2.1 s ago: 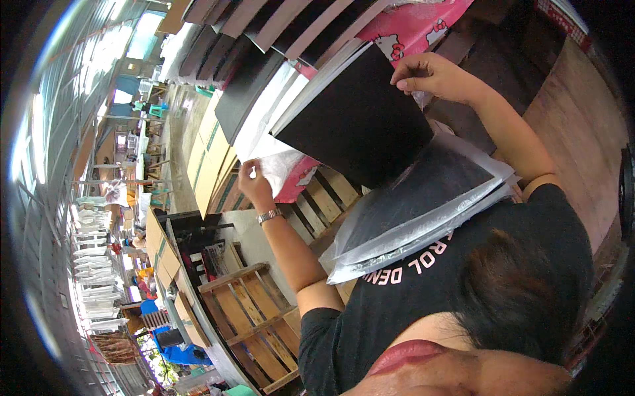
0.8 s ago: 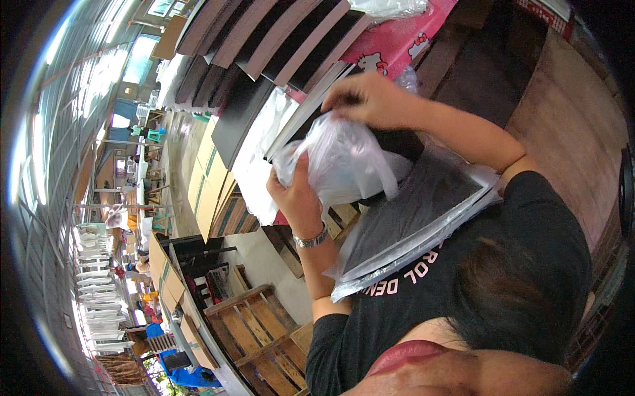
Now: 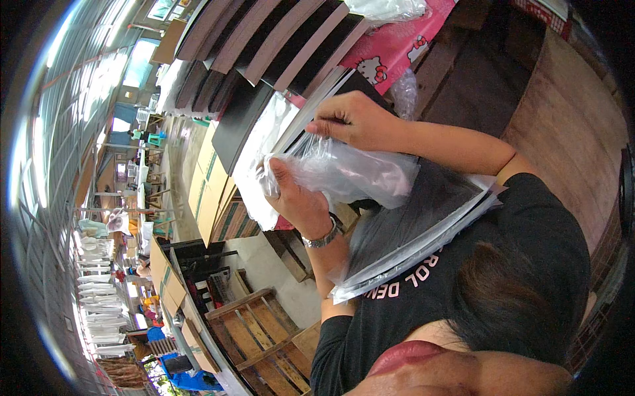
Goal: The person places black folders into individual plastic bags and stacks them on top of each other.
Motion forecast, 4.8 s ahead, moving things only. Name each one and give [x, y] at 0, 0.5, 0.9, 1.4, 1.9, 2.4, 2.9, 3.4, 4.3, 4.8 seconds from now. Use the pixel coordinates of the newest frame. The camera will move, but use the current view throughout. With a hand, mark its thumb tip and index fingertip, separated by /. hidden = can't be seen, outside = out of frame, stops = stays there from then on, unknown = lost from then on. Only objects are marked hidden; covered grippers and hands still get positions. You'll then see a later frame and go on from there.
clear plastic bag: [347, 173] [342, 220] [371, 190] [351, 194] [329, 168] [372, 192] [380, 196] [416, 211] stops
clear plastic bag: hidden hidden hidden hidden hidden hidden hidden [323, 208] [359, 172] [337, 197]
black and white folder: [352, 87] [352, 87] [352, 87] [352, 87] [358, 151] [379, 188] [380, 195] [416, 211] stops
left hand: [280, 156]/[274, 156] [289, 222]/[294, 210] [337, 249]/[337, 235] [307, 234]/[310, 224] [272, 185]/[267, 178] [327, 225]/[331, 219] [297, 234]/[289, 230] [322, 193]/[309, 170] [332, 227]/[331, 216] [296, 239]/[303, 229]
right hand: [315, 130]/[326, 128] [362, 191]/[362, 193] [382, 134]/[381, 143] [393, 134]/[389, 140] [369, 93]/[341, 71] [421, 132]/[407, 127] [414, 144]/[409, 150] [344, 182]/[308, 153] [361, 131]/[365, 146] [384, 163]/[386, 163]

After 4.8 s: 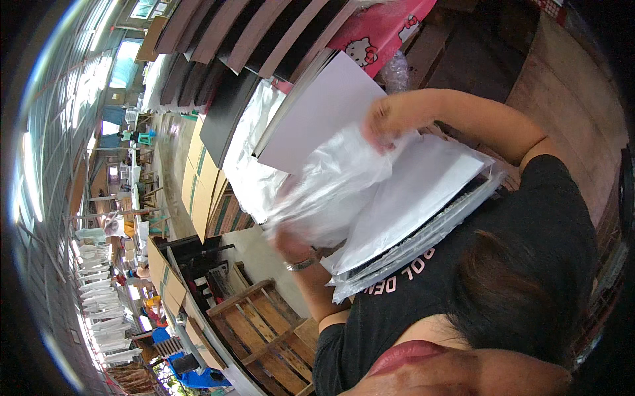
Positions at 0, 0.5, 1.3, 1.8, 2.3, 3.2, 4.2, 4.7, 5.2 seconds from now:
clear plastic bag: [332, 183] [328, 185] [338, 152] [347, 169] [361, 175] [419, 200] stops
clear plastic bag: hidden hidden hidden hidden hidden [314, 175] [352, 198] [380, 153] [338, 187]
black and white folder: [322, 114] [322, 114] [343, 138] [351, 165] [362, 175] [419, 200] stops
left hand: [293, 227]/[300, 217] [252, 221]/[267, 196] [264, 200]/[262, 179] [284, 212]/[274, 209] [342, 230]/[340, 224] [310, 165]/[277, 137] [316, 200]/[325, 190] [319, 216]/[311, 192] [303, 230]/[306, 214]
right hand: [381, 146]/[383, 146] [388, 144]/[383, 145] [372, 86]/[338, 66] [398, 106]/[380, 93] [432, 131]/[424, 127] [329, 157]/[294, 112] [386, 166]/[380, 173] [383, 131]/[385, 139] [394, 146]/[386, 151]

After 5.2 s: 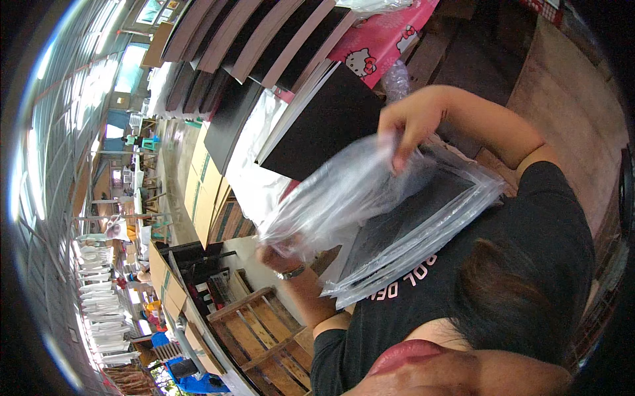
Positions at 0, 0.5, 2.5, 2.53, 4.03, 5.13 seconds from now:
clear plastic bag: [337, 193] [322, 135] [398, 208] stops
clear plastic bag: hidden hidden [330, 171] [331, 170] [356, 188] [333, 144]
black and white folder: [322, 124] [358, 145] [398, 208] stops
black and white folder: hidden hidden [335, 98] [335, 98] [335, 98] [359, 153]
left hand: [303, 236]/[307, 220] [267, 184]/[258, 173] [315, 169]/[297, 158] [315, 169]/[298, 159] [297, 238]/[303, 220] [273, 191]/[268, 182]
right hand: [393, 154]/[385, 159] [362, 86]/[341, 64] [324, 142]/[327, 140] [323, 140]/[328, 139] [373, 143]/[370, 139] [376, 94]/[364, 83]

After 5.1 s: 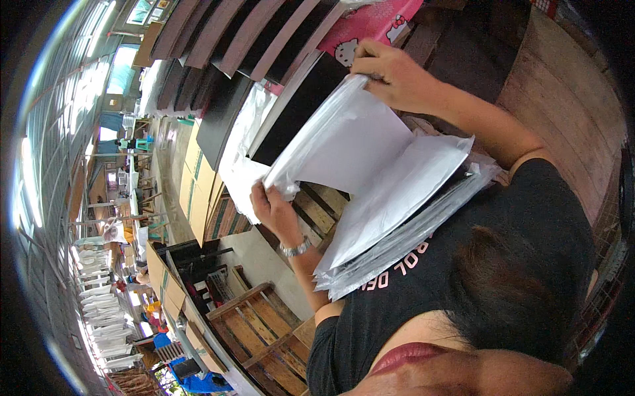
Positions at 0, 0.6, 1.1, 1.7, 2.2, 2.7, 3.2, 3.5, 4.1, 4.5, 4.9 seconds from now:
clear plastic bag: [317, 134] [389, 195] [403, 185] stops
clear plastic bag: hidden hidden [254, 189] [316, 198] [324, 145] [327, 152] [342, 146] [358, 172] [357, 143] [365, 134] [310, 139]
black and white folder: [347, 144] [394, 200] [403, 185] stops
black and white folder: [303, 104] [303, 104] [303, 104] [303, 104] [303, 104] [303, 104] [303, 104] [303, 104] [303, 104] [303, 104] [344, 130]
left hand: [265, 186]/[260, 178] [360, 200]/[362, 200] [251, 203]/[241, 193] [221, 203]/[228, 184] [290, 141]/[285, 134] [281, 139]/[274, 133] [262, 167]/[279, 164] [270, 208]/[281, 199] [335, 225]/[332, 210] [325, 227]/[322, 202] [253, 175]/[245, 167]
right hand: [364, 85]/[351, 74] [417, 128]/[413, 130] [377, 135]/[370, 132] [326, 162]/[302, 162] [319, 131]/[303, 108] [304, 120]/[312, 116] [342, 188]/[344, 185] [369, 154]/[365, 160] [358, 58]/[348, 73] [373, 56]/[355, 64] [345, 77]/[321, 60]

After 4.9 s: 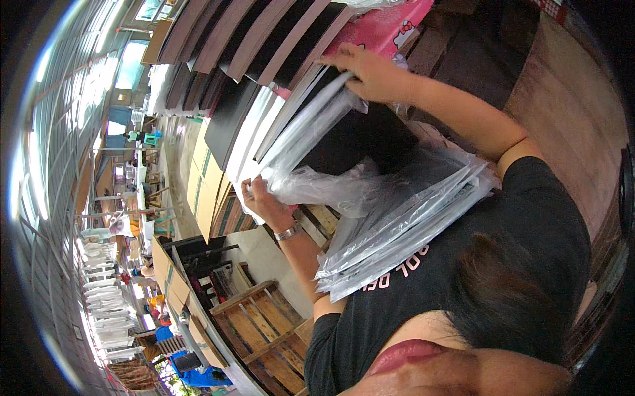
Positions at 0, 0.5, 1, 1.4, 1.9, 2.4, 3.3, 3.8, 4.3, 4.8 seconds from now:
clear plastic bag: [313, 148] [357, 181] [383, 193] [400, 198] [400, 198] [400, 198] [400, 198] [400, 198] [400, 198] hidden
clear plastic bag: hidden hidden hidden [297, 200] [321, 163] [338, 189] [338, 182] [322, 143] [344, 172] [393, 204]
black and white folder: [347, 139] [362, 174] [383, 193] [400, 198] [400, 198] [400, 198] [400, 198] [400, 198] [400, 198] hidden
black and white folder: hidden [326, 125] [326, 125] [326, 125] [326, 125] [326, 125] [326, 125] [341, 153] [355, 162] [393, 204]
left hand: [258, 179]/[250, 171] [310, 211]/[315, 202] [310, 226]/[304, 220] [304, 190]/[287, 171] [302, 160]/[290, 152] [299, 236]/[296, 213] [270, 222]/[276, 197] [278, 184]/[258, 170] [275, 211]/[275, 208] [350, 215]/[348, 210]
right hand: [349, 85]/[325, 67] [410, 119]/[390, 110] [402, 125]/[396, 131] [332, 178]/[305, 154] [294, 122]/[301, 121] [343, 117]/[353, 136] [388, 126]/[366, 126] [361, 92]/[344, 76] [397, 107]/[385, 95] [414, 124]/[412, 122]

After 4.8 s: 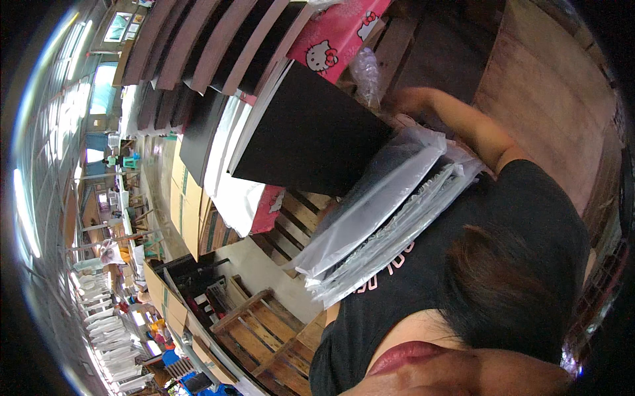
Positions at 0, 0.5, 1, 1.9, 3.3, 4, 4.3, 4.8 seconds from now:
clear plastic bag: hidden [295, 210] [296, 167] [337, 145] [332, 184] [362, 193] stops
clear plastic bag: hidden hidden hidden hidden hidden [278, 214] [279, 184] [290, 195]
black and white folder: [308, 131] [308, 131] [308, 131] [308, 131] [336, 179] [362, 193] stops
left hand: [333, 214]/[331, 208] [288, 194]/[275, 174] [272, 162]/[263, 155] [312, 225]/[308, 208] [281, 224]/[281, 218] [276, 218]/[267, 204] [275, 189]/[239, 162] [244, 195]/[242, 182]
right hand: [389, 114]/[387, 112] [334, 165]/[312, 151] [278, 133]/[286, 128] [315, 76]/[327, 101] [377, 110]/[363, 105] [339, 157]/[305, 139] [285, 153]/[263, 137] [321, 190]/[326, 188]

